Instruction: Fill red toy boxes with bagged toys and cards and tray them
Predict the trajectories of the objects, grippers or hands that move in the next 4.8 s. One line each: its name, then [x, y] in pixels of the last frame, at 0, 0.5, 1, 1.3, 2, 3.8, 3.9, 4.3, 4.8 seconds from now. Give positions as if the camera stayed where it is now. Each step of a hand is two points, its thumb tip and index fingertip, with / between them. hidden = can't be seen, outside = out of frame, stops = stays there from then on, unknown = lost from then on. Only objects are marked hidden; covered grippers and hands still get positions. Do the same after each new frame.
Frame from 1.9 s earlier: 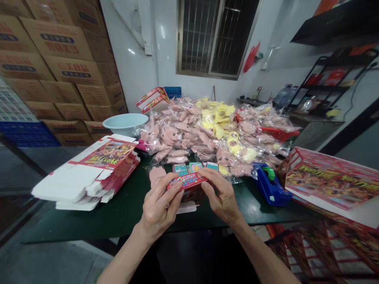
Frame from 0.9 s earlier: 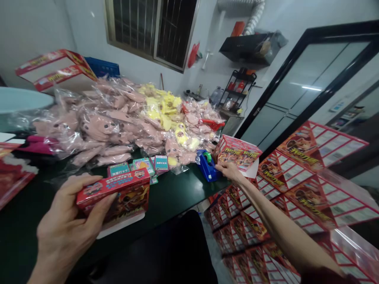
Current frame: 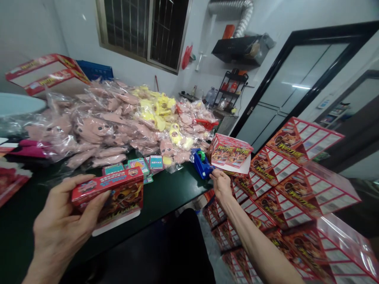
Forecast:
red printed toy box: [113, 200] [117, 197] [107, 209] [107, 210] [111, 207] [99, 210] [100, 212] [113, 216] [111, 218]
bagged yellow plush toy: hidden hidden hidden hidden hidden [181, 122] [182, 115] [117, 160] [110, 181]
left hand: [108, 191]/[89, 175] [105, 195]/[93, 179] [102, 202]/[86, 185] [102, 207]/[98, 189] [102, 206]/[120, 185] [99, 221]/[95, 217] [102, 216]/[96, 211] [112, 219]/[112, 205] [115, 224]/[115, 207]
right hand: [213, 169]/[212, 169] [205, 178]/[208, 187] [113, 201]/[110, 217] [115, 197]/[115, 214] [115, 195]/[117, 215] [181, 114]/[183, 116] [180, 109]/[185, 112] [122, 166]/[145, 152] [120, 174]/[131, 166]

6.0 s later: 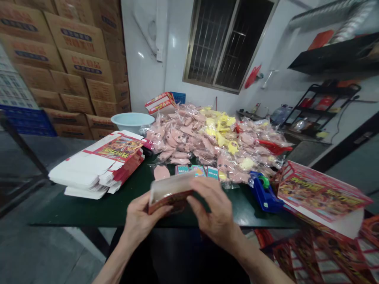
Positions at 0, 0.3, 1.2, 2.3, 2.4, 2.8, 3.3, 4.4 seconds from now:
red printed toy box: [174, 197] [153, 196] [152, 198] [151, 198] [151, 197] [152, 198] [156, 199] [179, 200]
left hand: [168, 206]/[164, 199] [152, 203]/[149, 198] [152, 204]/[148, 200] [150, 204]/[147, 200] [150, 204]/[147, 200] [151, 205]/[147, 199] [158, 204]/[153, 198] [173, 200]/[159, 178]
right hand: [193, 197]/[189, 189] [206, 179]/[203, 174] [202, 177]/[199, 182] unknown

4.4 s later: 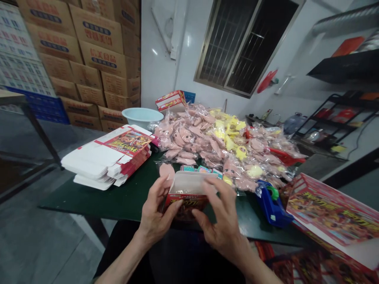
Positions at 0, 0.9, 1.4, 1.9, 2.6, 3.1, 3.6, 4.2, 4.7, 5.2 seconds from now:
red printed toy box: [186, 203] [200, 207] [194, 199] [191, 203] [191, 202] [191, 202] [190, 197] [189, 193] [187, 193] [194, 199]
left hand: [178, 202]/[167, 177] [186, 188]/[184, 173] [177, 191]/[180, 191] [181, 192]/[182, 189] [187, 204]/[185, 194] [188, 201]/[191, 194] unknown
right hand: [199, 209]/[205, 186] [222, 198]/[226, 188] [214, 202]/[214, 194] [211, 196]/[207, 191] [204, 206]/[208, 189] [206, 203]/[214, 190] [292, 199]/[291, 203] [293, 208]/[290, 207] [287, 217]/[287, 217] [217, 203]/[235, 182]

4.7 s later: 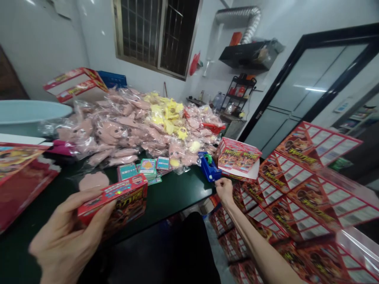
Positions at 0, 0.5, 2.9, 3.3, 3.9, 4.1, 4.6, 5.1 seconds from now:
red printed toy box: [116, 205] [122, 210] hidden hidden hidden hidden hidden hidden
red printed toy box: [13, 158] [13, 158] [13, 158] [13, 158] outside outside [11, 204] [127, 212]
left hand: [117, 202]/[101, 192] [116, 208]/[106, 200] unknown
right hand: [220, 175]/[220, 175] [142, 204]/[163, 171] [253, 159]/[260, 151] unknown

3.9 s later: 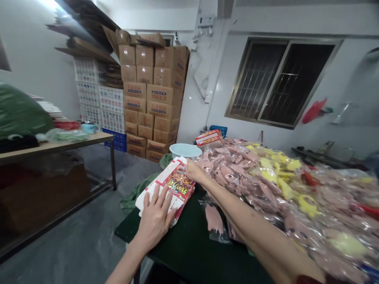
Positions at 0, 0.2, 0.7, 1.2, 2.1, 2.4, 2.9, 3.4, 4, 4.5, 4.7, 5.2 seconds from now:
red printed toy box: [173, 185] [173, 186] [246, 222] outside [258, 251] [268, 253] [276, 257] [291, 266] [305, 279] outside [309, 283] [296, 269]
left hand: [173, 207]/[173, 193] [172, 209]/[173, 196] [219, 226]/[213, 202] [277, 267]/[268, 256] [244, 248]/[231, 217] [242, 234]/[233, 214] [244, 229]/[250, 233] [262, 239]/[282, 249] [280, 259]/[286, 251] [280, 266]/[296, 269] [282, 265]/[299, 265] [285, 272]/[285, 249]
right hand: [183, 166]/[184, 164] [181, 166]/[186, 165] [244, 211]/[256, 217] [296, 247]/[298, 247] [274, 252]/[284, 235] [289, 253]/[284, 242] [293, 247]/[285, 248] [305, 251]/[303, 249] [316, 270]/[306, 252] [319, 276]/[312, 271] [319, 276]/[310, 268] [302, 271]/[302, 250]

